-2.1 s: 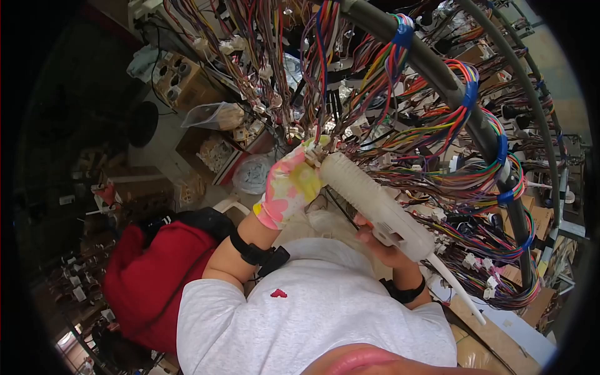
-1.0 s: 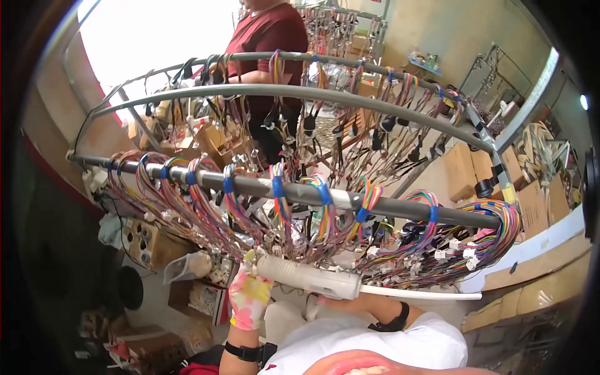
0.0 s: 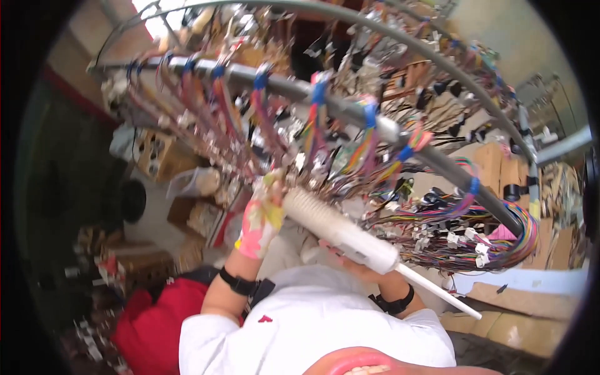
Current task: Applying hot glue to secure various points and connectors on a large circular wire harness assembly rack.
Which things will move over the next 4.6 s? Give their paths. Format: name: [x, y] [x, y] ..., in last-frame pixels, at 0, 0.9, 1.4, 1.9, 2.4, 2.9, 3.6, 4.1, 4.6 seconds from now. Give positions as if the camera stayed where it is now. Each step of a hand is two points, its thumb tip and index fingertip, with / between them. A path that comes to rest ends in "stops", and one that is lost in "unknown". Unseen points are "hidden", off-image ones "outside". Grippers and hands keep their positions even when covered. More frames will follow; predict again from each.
white hot glue gun: [341, 232] [342, 227] [340, 226] [325, 226] [322, 223] [320, 223] [342, 223] [336, 217] [334, 214]
wire bundle end with white connectors: [277, 182] [262, 175] [261, 167] [269, 173] [268, 173] [267, 175] [275, 173] stops
left hand: [259, 196]/[269, 177] [250, 180]/[259, 168] [253, 179]/[259, 167] [246, 175]/[257, 169] [255, 181]/[265, 167] [253, 186]/[262, 168] [260, 184]/[267, 165] [260, 185]/[266, 168] [260, 185]/[265, 169]
right hand: [340, 261]/[334, 234] [336, 256]/[328, 230] [339, 259]/[331, 230] [329, 255]/[319, 228] [328, 251]/[317, 231] [326, 254]/[322, 227] [340, 256]/[337, 234] [331, 252]/[325, 228] [327, 245]/[323, 225]

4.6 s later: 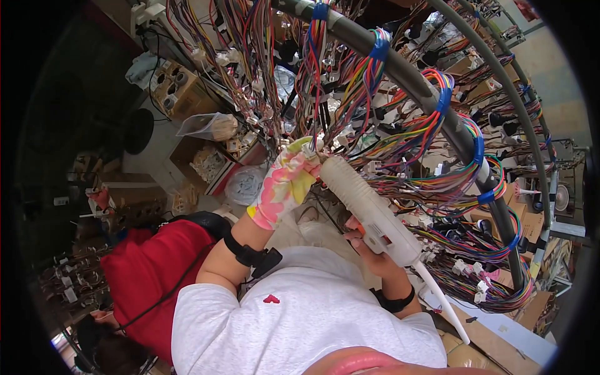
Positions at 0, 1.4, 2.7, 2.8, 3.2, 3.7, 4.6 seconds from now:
white hot glue gun: [371, 211] [369, 214] [374, 218] [372, 218] [373, 218] [380, 231] [385, 247]
wire bundle end with white connectors: [317, 149] [314, 153] [313, 152] [311, 151] [304, 135] [294, 120] [294, 120]
wire bundle end with white connectors: hidden hidden hidden hidden [318, 139] [330, 152] [339, 174]
left hand: [301, 156]/[310, 140] [301, 157]/[310, 141] [294, 152]/[316, 142] [296, 150]/[313, 139] [288, 140]/[308, 127] [327, 145]/[347, 148] [338, 189]/[341, 167]
right hand: [354, 241]/[357, 219] [357, 245]/[359, 220] [358, 247]/[363, 220] [359, 247]/[365, 220] [359, 247]/[364, 220] [362, 258]/[375, 226] [367, 272]/[375, 255]

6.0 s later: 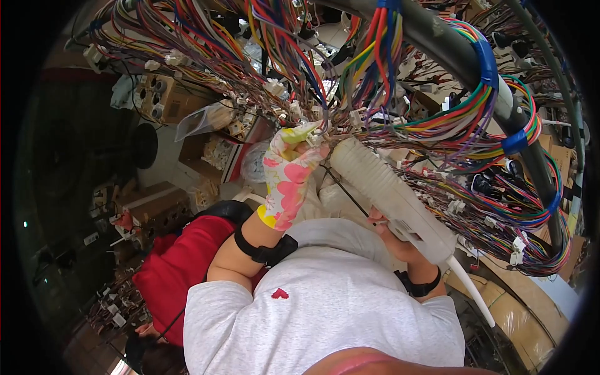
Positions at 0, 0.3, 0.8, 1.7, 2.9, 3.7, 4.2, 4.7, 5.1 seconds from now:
left hand: [317, 150]/[309, 126] [315, 151]/[310, 128] [317, 153]/[311, 124] [316, 149]/[305, 129] [311, 146]/[309, 122] [303, 142]/[313, 121] stops

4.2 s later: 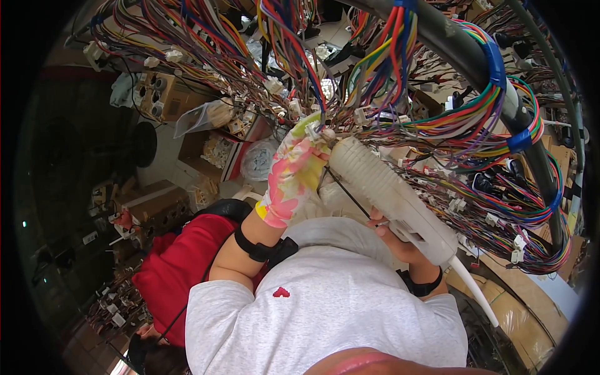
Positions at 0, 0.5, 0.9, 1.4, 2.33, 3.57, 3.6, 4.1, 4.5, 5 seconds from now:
white hot glue gun: [394, 200] [394, 199] [394, 199] [391, 201] [394, 199] [392, 210] [392, 209] [398, 204] [405, 206] [416, 213]
wire bundle end with white connectors: [320, 133] [319, 134] [318, 134] [315, 140] [317, 139] [313, 147] [313, 146] [317, 142] [320, 118] [324, 95]
left hand: [305, 142]/[317, 118] [308, 138]/[314, 117] [306, 142]/[314, 118] [301, 140]/[325, 127] [301, 140]/[327, 126] [294, 148]/[326, 134] [293, 149]/[327, 135] [294, 150]/[325, 133] [296, 122]/[316, 103] [292, 119]/[314, 113]
right hand: [379, 229]/[382, 202] [375, 230]/[380, 203] [376, 230]/[382, 202] [376, 226]/[379, 202] [377, 231]/[383, 200] [385, 233]/[384, 210] [386, 232]/[384, 210] [386, 223]/[384, 213] [390, 236]/[397, 203] [395, 244]/[403, 217]

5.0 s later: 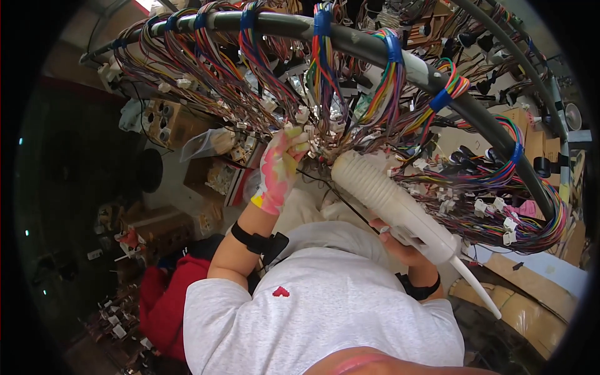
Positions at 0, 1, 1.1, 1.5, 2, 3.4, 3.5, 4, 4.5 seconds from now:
white hot glue gun: [396, 206] [397, 217] [395, 216] [387, 218] [388, 219] [388, 220] [387, 220] [390, 215] [387, 219]
wire bundle end with white connectors: [315, 143] [333, 154] [331, 156] stops
left hand: [281, 134]/[301, 129] [331, 165]/[331, 144] [333, 166]/[332, 146] [331, 166]/[326, 142] stops
right hand: [380, 238]/[383, 211] [387, 245]/[397, 214] [382, 243]/[390, 210] [375, 242]/[381, 217] [374, 241]/[378, 220] [379, 237]/[378, 226] [379, 238]/[377, 228] [378, 236]/[378, 219] [379, 239]/[375, 229]

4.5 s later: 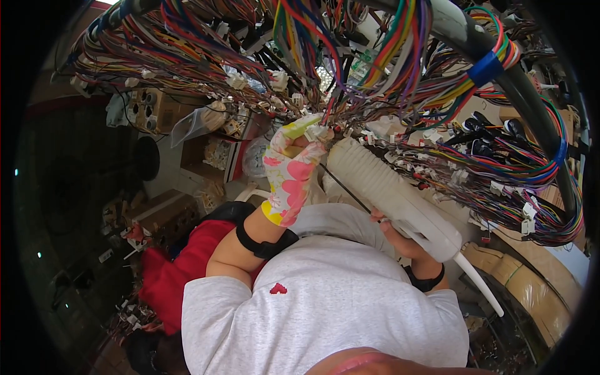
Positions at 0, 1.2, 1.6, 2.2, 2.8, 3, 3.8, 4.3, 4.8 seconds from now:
left hand: [321, 142]/[312, 115] [316, 137]/[318, 107] [307, 132]/[318, 115] [305, 135]/[316, 112] [289, 146]/[329, 121] [286, 145]/[332, 122] [299, 134]/[329, 122] stops
right hand: [387, 222]/[382, 211] [386, 223]/[386, 201] [383, 219]/[381, 201] [386, 217]/[388, 190] [383, 218]/[381, 202] [384, 217]/[382, 203] stops

